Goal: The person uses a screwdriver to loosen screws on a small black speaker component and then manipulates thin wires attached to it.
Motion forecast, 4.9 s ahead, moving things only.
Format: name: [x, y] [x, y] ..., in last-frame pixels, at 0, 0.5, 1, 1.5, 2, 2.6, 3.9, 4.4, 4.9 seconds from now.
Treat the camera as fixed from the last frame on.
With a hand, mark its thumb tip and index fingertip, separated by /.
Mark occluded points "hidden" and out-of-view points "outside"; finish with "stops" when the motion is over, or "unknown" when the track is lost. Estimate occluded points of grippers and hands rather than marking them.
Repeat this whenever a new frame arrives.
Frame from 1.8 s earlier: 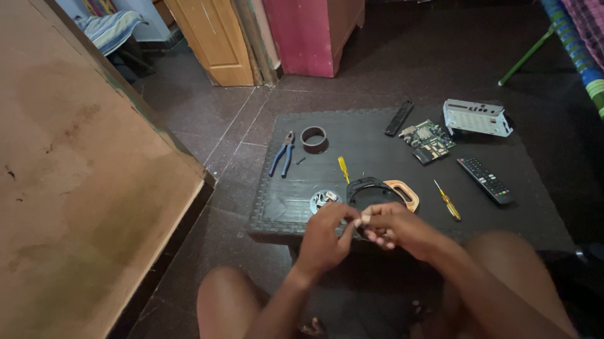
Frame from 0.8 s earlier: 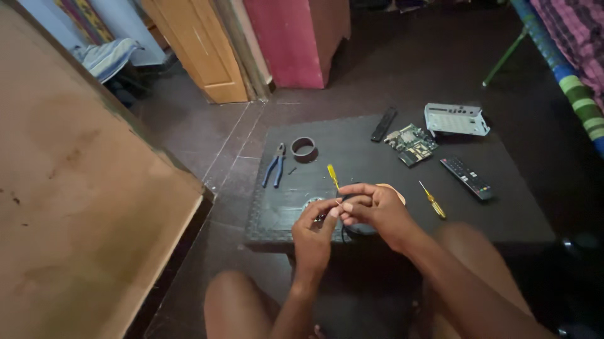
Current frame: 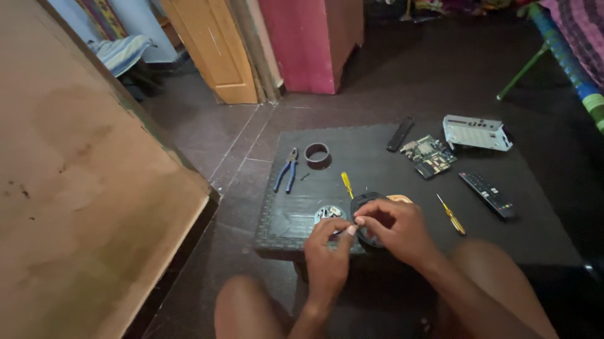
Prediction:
black cable with thin wire ends: [356, 227] [346, 229] [347, 235] [361, 240] [356, 232] [352, 231] [355, 236] [357, 236] [358, 244]
left hand: [352, 228]/[351, 228] [346, 234]/[348, 233] [347, 236]/[349, 237] [356, 239]/[353, 240] [356, 236]/[358, 236] [351, 232]/[351, 232] [353, 235]/[356, 232] [355, 237]/[357, 236] [355, 245]/[356, 248]
right hand: [360, 220]/[358, 216] [350, 225]/[349, 218] [356, 239]/[343, 228] [368, 241]/[368, 233] [361, 231]/[363, 225] [369, 219]/[362, 222] [359, 230]/[358, 233] [362, 230]/[357, 231] [363, 238]/[358, 233]

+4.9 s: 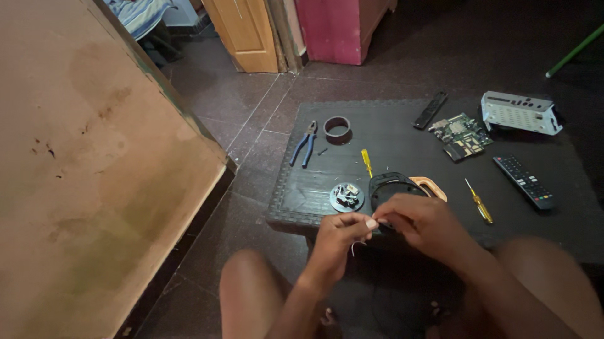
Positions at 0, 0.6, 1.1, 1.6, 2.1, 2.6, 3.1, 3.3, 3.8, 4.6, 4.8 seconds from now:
round black disc component with white terminal block: [346, 197] [346, 197] [346, 197] [346, 197] [346, 197] [346, 197] [346, 197] [344, 190] [348, 188] [355, 216] [356, 224]
black cable with thin wire ends: [376, 223] [385, 227] [381, 230] [390, 228] [359, 224] [343, 212] [373, 191] [378, 186] [389, 184] [401, 207] [405, 212]
left hand: [372, 223]/[373, 226] [384, 233]/[383, 225] [372, 229]/[377, 228] [390, 233]/[387, 228] [350, 198]/[353, 199] [322, 190]/[329, 190] [331, 191]/[324, 184] [353, 194]/[327, 189] [357, 199]/[338, 183] [354, 227]/[341, 200] [353, 230]/[341, 207]
right hand: [382, 217]/[377, 211] [390, 223]/[391, 238] [390, 232]/[387, 223] [395, 224]/[396, 235] [380, 209]/[370, 224] [343, 213]/[348, 198] [374, 194]/[375, 185] [379, 190]/[381, 186] [389, 186]/[391, 186] [401, 211]/[402, 206] [403, 218]/[404, 214]

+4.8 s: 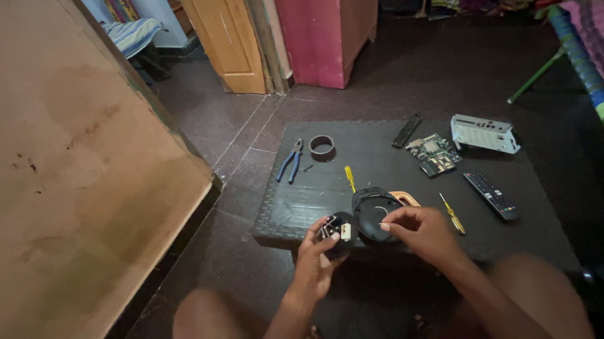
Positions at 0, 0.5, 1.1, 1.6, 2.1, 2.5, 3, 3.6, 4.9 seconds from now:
black cable with thin wire ends: [385, 222] [388, 225] [380, 234] [372, 231] [370, 232] [373, 232] [370, 234] [368, 239] [349, 250]
left hand: [336, 239]/[326, 219] [339, 239]/[331, 216] [345, 230]/[342, 209] [350, 232]/[345, 210] [354, 234]/[339, 208] [355, 233]/[340, 209] [355, 234]/[345, 210] [350, 227]/[340, 208] [340, 235]/[347, 235]
right hand: [384, 227]/[384, 224] [386, 234]/[386, 231] [380, 243]/[380, 235] [374, 239]/[373, 231] [372, 239]/[371, 229] [377, 235]/[377, 229] [373, 238]/[370, 229] [369, 241]/[363, 224] [429, 213]/[443, 202]

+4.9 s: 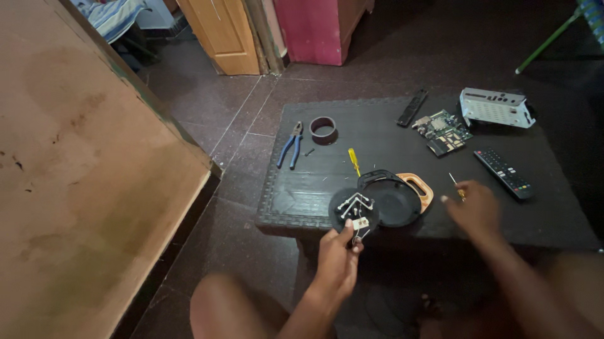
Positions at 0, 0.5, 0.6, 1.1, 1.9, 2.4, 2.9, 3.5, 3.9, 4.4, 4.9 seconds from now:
amber-yellow tester screwdriver with metal cap: [459, 188] [459, 188] [460, 192] [448, 172] [403, 190] [383, 188] [383, 193] [387, 197] [392, 194] stops
left hand: [349, 222]/[356, 222] [356, 214]/[357, 211] [357, 219]/[360, 212] [358, 220]/[364, 210] [357, 217]/[362, 209] [359, 217]/[360, 208] [358, 217]/[358, 212] [364, 217]/[363, 207] [362, 219]/[363, 209] [359, 220]/[353, 202] [362, 217]/[355, 201]
right hand: [442, 196]/[457, 184] [443, 209]/[460, 195] [445, 215]/[469, 199] [463, 190]/[463, 184] [415, 199]/[412, 192] [411, 197]/[407, 192] [403, 201]/[398, 194] [399, 203]/[393, 197] [403, 200]/[397, 194] [402, 202]/[404, 195] [400, 204]/[403, 196]

